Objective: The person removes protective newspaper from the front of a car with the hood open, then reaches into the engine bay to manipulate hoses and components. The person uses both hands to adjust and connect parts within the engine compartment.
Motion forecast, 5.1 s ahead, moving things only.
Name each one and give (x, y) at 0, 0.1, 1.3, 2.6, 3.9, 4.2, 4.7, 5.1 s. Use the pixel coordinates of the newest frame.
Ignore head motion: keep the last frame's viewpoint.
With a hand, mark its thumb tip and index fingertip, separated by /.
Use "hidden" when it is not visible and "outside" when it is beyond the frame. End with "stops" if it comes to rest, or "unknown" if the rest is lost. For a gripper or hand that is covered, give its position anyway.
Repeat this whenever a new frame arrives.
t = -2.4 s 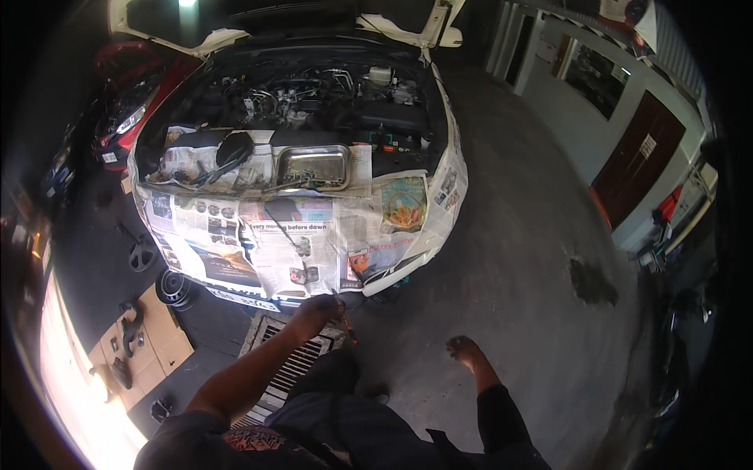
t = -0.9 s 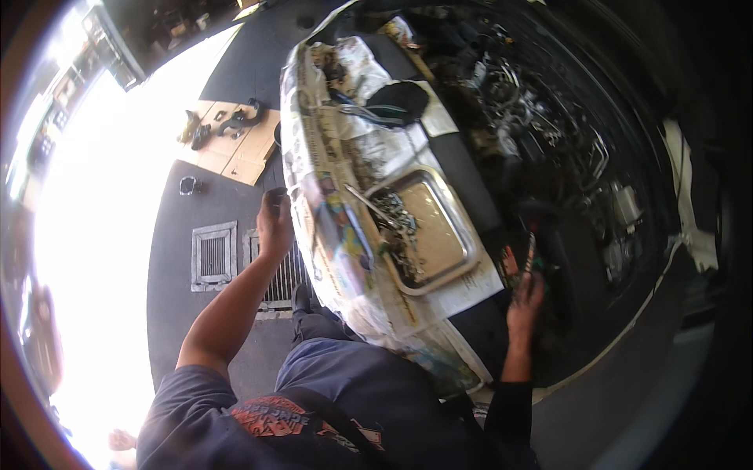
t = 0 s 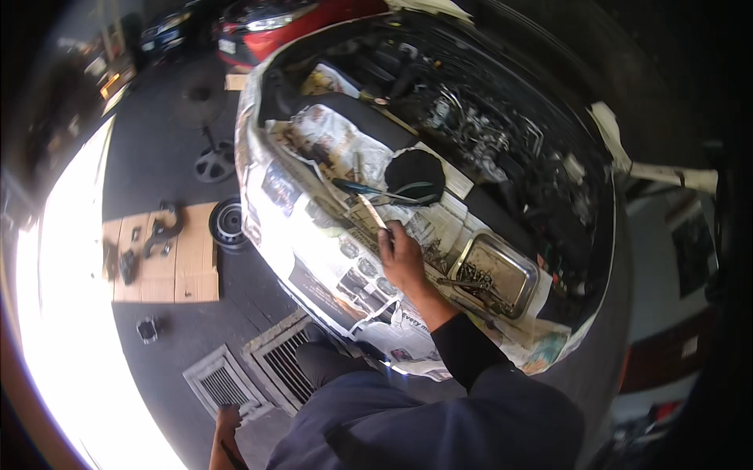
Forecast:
red-handled pliers: (379, 220) (375, 208) (374, 226) (373, 221) (383, 234) (377, 243) (439, 198) (476, 170)
left hand: (241, 407)/(241, 406) (223, 378)/(222, 379) (182, 245)/(180, 247) (192, 260)/(189, 264) (403, 133)/(411, 125) (441, 146)/(448, 139) (477, 171)/(476, 169) (468, 181)/(467, 181)
right hand: (384, 229)/(388, 225) (377, 220)/(382, 219) (373, 230)/(380, 222) (371, 224)/(377, 223) (382, 239)/(385, 238) (374, 247)/(380, 244) (369, 252)/(370, 253) (397, 259)/(398, 261)

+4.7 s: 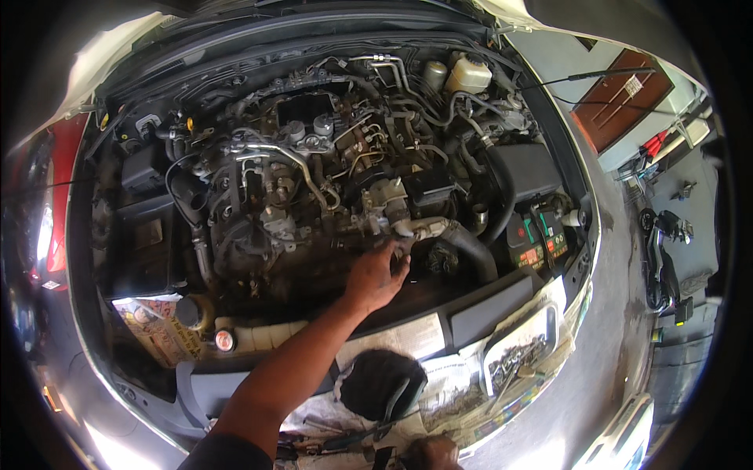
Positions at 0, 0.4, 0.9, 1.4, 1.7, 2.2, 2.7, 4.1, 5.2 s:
red-handled pliers: (421, 369) (422, 289) (415, 178) (391, 137) stops
left hand: (409, 262)/(401, 252) (415, 292)/(406, 280) (418, 303)/(406, 296) (425, 301)/(416, 292) (427, 303)/(420, 291) (424, 304)/(422, 289) (418, 309)/(421, 294) stops
right hand: (416, 443)/(416, 439) (435, 420)/(437, 418) (424, 194)/(433, 183) (387, 137)/(399, 132) (387, 142)/(397, 134) (385, 140)/(394, 134) stops

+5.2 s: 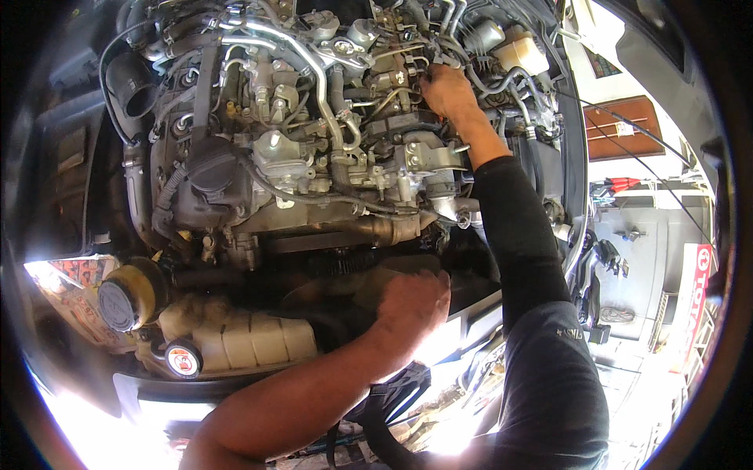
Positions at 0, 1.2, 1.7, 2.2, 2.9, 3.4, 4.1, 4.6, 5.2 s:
red-handled pliers: (426, 79) (429, 75) (429, 73) hidden hidden (448, 97) (428, 79) stops
right hand: (420, 77)/(430, 71) (426, 75)/(435, 74) (429, 81)/(435, 76) (430, 81)/(435, 78) (428, 80)/(433, 74) (446, 69)/(443, 68) (425, 80)/(433, 75) stops

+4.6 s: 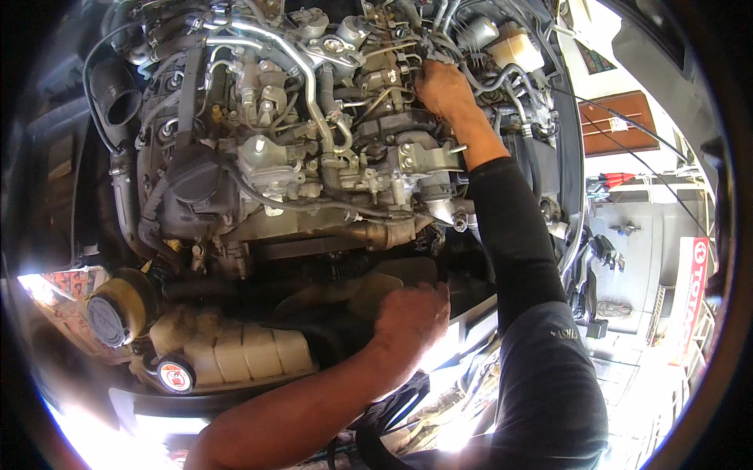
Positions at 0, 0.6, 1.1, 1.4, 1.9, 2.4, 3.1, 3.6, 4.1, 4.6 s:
red-handled pliers: (421, 73) (421, 76) (420, 74) (420, 73) (420, 73) (449, 106) (443, 100) (436, 88) (428, 73) (424, 77)
left hand: (435, 310)/(432, 297) (434, 309)/(431, 296) (434, 311)/(431, 298) (434, 312)/(431, 298) (436, 311)/(432, 301) (433, 313)/(431, 297) (438, 318)/(418, 309) (436, 317)/(417, 304) (438, 316)/(420, 303) (440, 313)/(426, 299)
right hand: (420, 77)/(428, 73) (418, 79)/(427, 73) (418, 78)/(427, 73) (416, 75)/(426, 72) (419, 77)/(427, 71) (434, 64)/(439, 66) (430, 64)/(431, 68) (417, 60)/(429, 76) (420, 71)/(430, 71) (419, 78)/(428, 72)

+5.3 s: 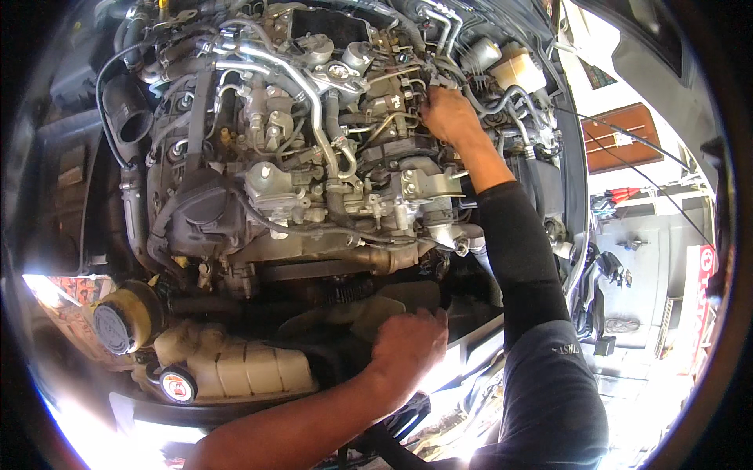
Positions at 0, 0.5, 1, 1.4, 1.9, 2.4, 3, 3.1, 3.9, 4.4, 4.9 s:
red-handled pliers: (426, 102) (425, 98) (424, 97) (426, 100) (425, 94) (425, 93) (425, 95) (427, 102) (445, 121) (439, 125) (433, 93)
left hand: (443, 335)/(432, 316) (436, 332)/(433, 321) (436, 332)/(432, 322) (437, 330)/(433, 319) (437, 332)/(434, 317) (438, 332)/(434, 322) (442, 332)/(435, 318) (438, 331)/(434, 318) (439, 336)/(426, 324) (439, 340)/(418, 332) (439, 342)/(420, 334)
right hand: (426, 103)/(433, 99) (424, 101)/(433, 95) (423, 100)/(432, 94) (424, 102)/(432, 96) (422, 100)/(431, 92) (423, 99)/(431, 92) (423, 101)/(431, 92) (424, 102)/(431, 94) (415, 89)/(422, 90) (427, 92)/(430, 108) (430, 85)/(435, 86)

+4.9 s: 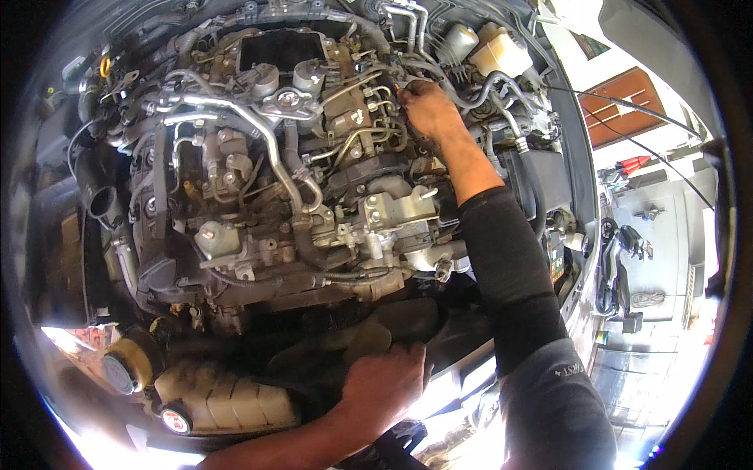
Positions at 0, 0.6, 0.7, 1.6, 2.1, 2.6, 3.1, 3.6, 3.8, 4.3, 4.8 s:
red-handled pliers: (406, 100) (417, 119) (423, 124) hidden hidden (398, 88) (395, 90) (394, 89) (393, 91) (400, 95) hidden
left hand: (430, 371)/(411, 364) (431, 365)/(413, 360) (431, 365)/(414, 357) (423, 368)/(421, 354) (426, 366)/(422, 354) (429, 367)/(424, 356) (430, 367)/(425, 358) (435, 366)/(429, 359) (434, 365)/(428, 356) (436, 365)/(430, 359) (447, 365)/(443, 361)

